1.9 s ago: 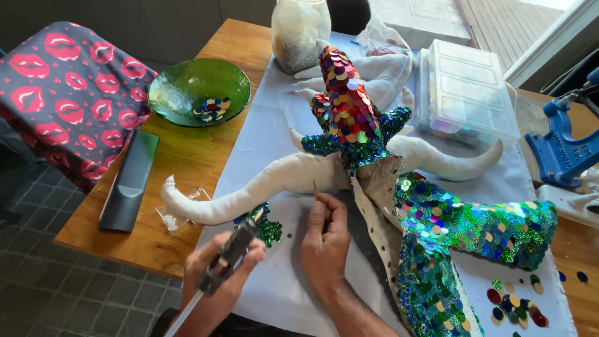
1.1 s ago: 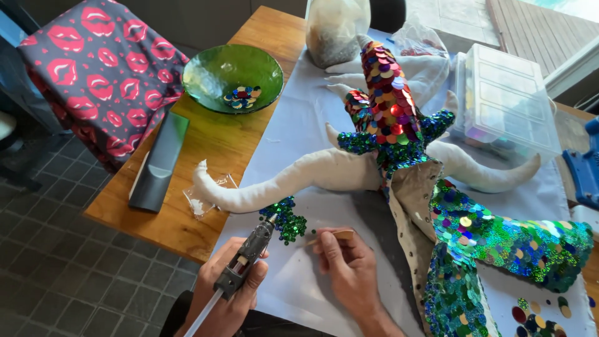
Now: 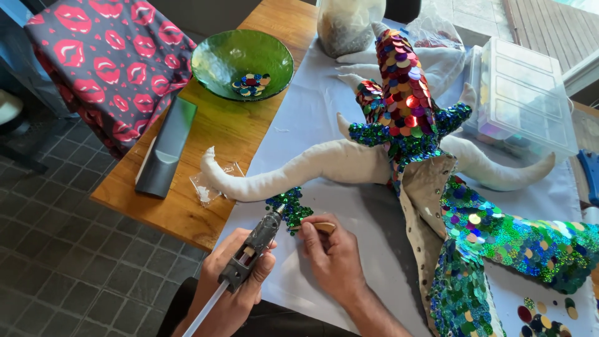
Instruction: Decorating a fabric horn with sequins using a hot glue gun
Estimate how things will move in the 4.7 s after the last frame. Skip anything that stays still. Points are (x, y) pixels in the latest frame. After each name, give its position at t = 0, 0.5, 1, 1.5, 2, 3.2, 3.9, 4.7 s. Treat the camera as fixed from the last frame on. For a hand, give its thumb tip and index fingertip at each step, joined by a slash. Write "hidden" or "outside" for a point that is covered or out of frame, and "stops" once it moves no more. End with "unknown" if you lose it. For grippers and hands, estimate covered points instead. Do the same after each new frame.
black hot glue gun: (252, 249) (263, 250) (272, 252) (342, 210) (355, 179) (352, 179) (326, 230) (325, 231)
wooden-handled sequin pick: (316, 227) (340, 245) (340, 246) (376, 246) (376, 246) (383, 240) (374, 173) (373, 173)
small blue sequin: hidden (315, 242) (316, 243) (350, 223) (349, 224) (359, 211) (369, 148) hidden
left hand: (269, 254)/(275, 252) (282, 257)/(285, 254) (289, 259)/(293, 256) (352, 219)/(336, 225) (361, 190)/(345, 185) (359, 189)/(342, 186) (343, 235)/(332, 217) (340, 237)/(331, 219)
right hand: (306, 228)/(303, 225) (330, 244)/(327, 242) (329, 246)/(325, 241) (370, 240)/(366, 238) (368, 240)/(366, 239) (376, 237)/(375, 230) (372, 179)/(370, 172) (372, 176)/(369, 171)

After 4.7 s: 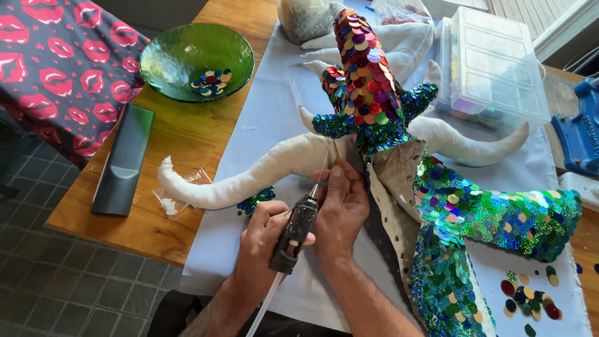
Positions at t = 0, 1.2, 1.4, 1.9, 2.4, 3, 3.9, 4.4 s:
black hot glue gun: (294, 233) (205, 265) (206, 266) (230, 254) (325, 192) (329, 180) (323, 191) (317, 196)
wooden-handled sequin pick: (340, 166) (280, 231) (277, 230) (321, 223) (342, 206) (343, 206) (346, 186) (344, 161)
left hand: (311, 237)/(299, 220) (223, 264)/(228, 256) (225, 264)/(229, 256) (248, 257)/(240, 252) (316, 209)/(307, 199) (313, 190)/(311, 185) (314, 206)/(309, 193) (307, 210)/(305, 196)
right hand: (339, 170)/(336, 164) (266, 233)/(263, 226) (264, 232)/(261, 226) (312, 220)/(310, 218) (347, 214)/(343, 206) (348, 215)/(344, 205) (349, 194)/(336, 202) (349, 169)/(344, 167)

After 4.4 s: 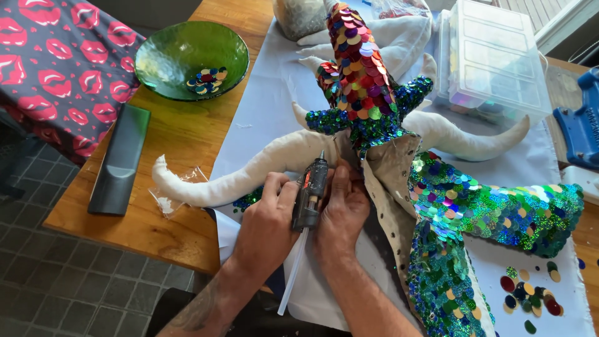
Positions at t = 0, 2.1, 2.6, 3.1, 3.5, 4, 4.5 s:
black hot glue gun: (311, 193) hidden (258, 239) (301, 196) (333, 178) (332, 170) (330, 169)
wooden-handled sequin pick: (338, 157) (315, 236) (317, 215) (329, 219) (348, 234) stops
left hand: (301, 207)/(299, 193) (79, 326)/(85, 326) (276, 252)/(267, 245) (306, 211)/(290, 200) (302, 173)/(307, 180) (301, 166)/(307, 173) (299, 165)/(304, 175)
right hand: (343, 165)/(338, 163) (311, 232)/(303, 226) (309, 216)/(305, 214) (318, 213)/(313, 216) (334, 220)/(333, 221) stops

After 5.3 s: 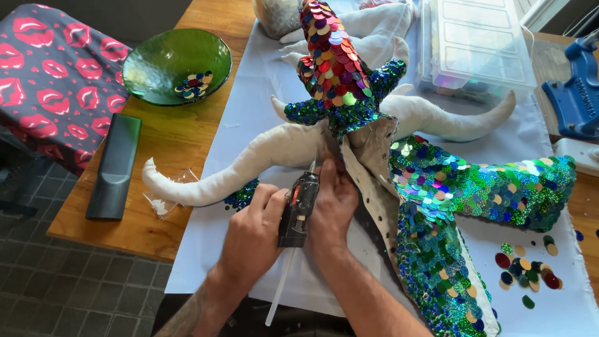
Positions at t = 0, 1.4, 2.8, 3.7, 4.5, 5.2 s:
black hot glue gun: (299, 209) (262, 234) (245, 226) (293, 166) (291, 164) (283, 196)
wooden-handled sequin pick: (328, 155) hidden (293, 203) (323, 207) (323, 209) (310, 151)
left hand: (284, 213)/(289, 193) (268, 237)/(259, 214) (255, 237)/(242, 227) (274, 172)/(272, 172) (274, 171)/(272, 172) (272, 197)/(272, 183)
right hand: (326, 160)/(315, 168) (324, 163)/(322, 150) (281, 201)/(280, 208) (307, 200)/(308, 198) (307, 201)/(309, 199) (311, 159)/(312, 151)

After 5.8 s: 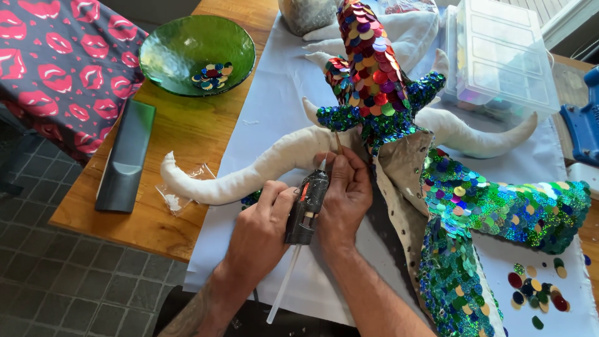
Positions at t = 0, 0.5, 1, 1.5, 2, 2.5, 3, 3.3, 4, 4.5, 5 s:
black hot glue gun: (308, 206) (303, 210) (261, 240) (217, 255) (219, 255) (167, 329) (256, 227) (263, 225) (253, 224) (254, 226) (258, 230)
wooden-handled sequin pick: (340, 150) (340, 150) (347, 210) (287, 219) (280, 209) (289, 208) (330, 209) (324, 212) (322, 226) (344, 230) (339, 222)
small blue sequin: hidden hidden hidden hidden hidden hidden (304, 207) (305, 209) (310, 211) (329, 209) (319, 214)
left hand: (295, 208)/(296, 194) (288, 216)/(293, 199) (279, 245)/(262, 223) (235, 260)/(223, 248) (239, 259)/(224, 249) (198, 333)/outside (282, 245)/(275, 227) (287, 240)/(278, 224) (275, 236)/(268, 225) (275, 237)/(268, 226) (276, 238)/(260, 240)
right hand: (341, 159)/(341, 150) (341, 160)/(340, 153) (330, 196)/(332, 192) (276, 221)/(271, 217) (266, 214)/(265, 211) (277, 211)/(273, 209) (323, 205)/(315, 209) (325, 213)/(316, 211) (323, 234)/(325, 232) (332, 225)/(331, 221) (332, 222)/(327, 218)

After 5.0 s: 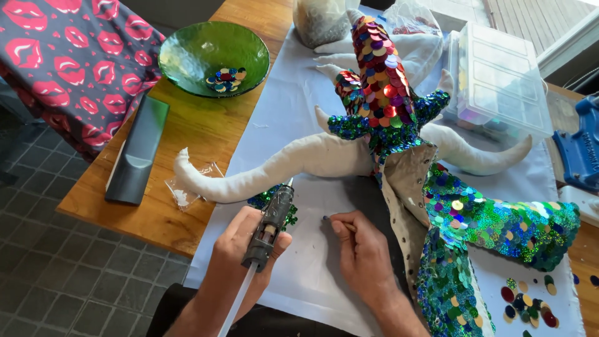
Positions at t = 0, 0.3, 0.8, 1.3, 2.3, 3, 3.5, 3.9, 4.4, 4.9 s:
black hot glue gun: (270, 227) (277, 215) (322, 176) (321, 171) (318, 174) (312, 180) (311, 181) (305, 201) (238, 263) (256, 269)
wooden-handled sequin pick: (344, 226) (348, 216) (358, 232) (358, 230) (345, 172) (342, 163) (342, 161) (341, 167) (330, 216) (321, 219)
small blue sequin: (326, 217) (325, 217) (331, 209) (330, 207) (338, 142) hidden hidden hidden hidden hidden
left hand: (288, 235)/(270, 237) (295, 225)/(275, 227) (310, 190)/(309, 181) (311, 185)/(308, 177) (302, 196)/(310, 175) (295, 201)/(305, 182) (294, 202)/(303, 184) (314, 215)/(297, 208) (259, 266)/(243, 265) (274, 273)/(257, 268)
right hand: (338, 225)/(333, 222) (339, 215)/(337, 218) (353, 227)/(349, 221) (353, 228)/(349, 221) (342, 175)/(349, 160) (341, 168)/(347, 153) (340, 167)/(345, 152) (340, 176)/(344, 165) (319, 214)/(312, 215) (310, 212)/(305, 211)

